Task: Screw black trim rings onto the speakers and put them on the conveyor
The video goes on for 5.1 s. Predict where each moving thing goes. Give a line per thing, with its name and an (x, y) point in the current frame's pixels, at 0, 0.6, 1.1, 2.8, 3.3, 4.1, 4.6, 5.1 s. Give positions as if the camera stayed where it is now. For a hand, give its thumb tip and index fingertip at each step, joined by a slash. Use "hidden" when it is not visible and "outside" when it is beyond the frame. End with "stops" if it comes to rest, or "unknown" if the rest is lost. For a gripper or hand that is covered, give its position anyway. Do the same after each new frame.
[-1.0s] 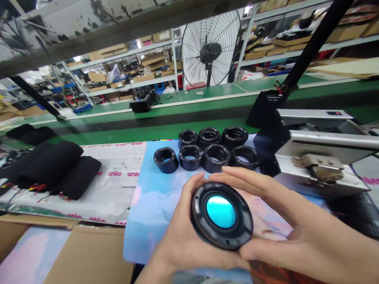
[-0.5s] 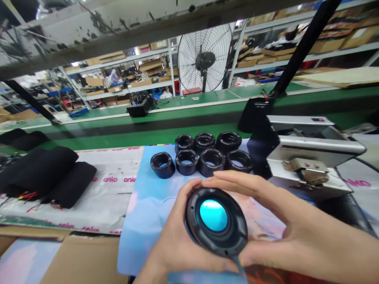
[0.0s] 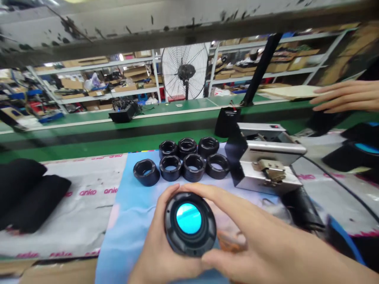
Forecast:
black speaker with blue lens and trim ring: (189, 222) (191, 221) (191, 219) (193, 225) (200, 228) (269, 193) stops
black electric screwdriver: (304, 211) (304, 211) hidden hidden (340, 182) hidden outside outside
left hand: (211, 265)/(176, 187) (224, 273)/(172, 184) (225, 273)/(174, 185) (219, 274)/(187, 191) (219, 246)/(188, 191) (301, 223)/(262, 170) (302, 224)/(261, 171) (303, 221)/(261, 169)
right hand: (208, 249)/(183, 186) (203, 241)/(183, 185) (202, 243)/(185, 178) unknown

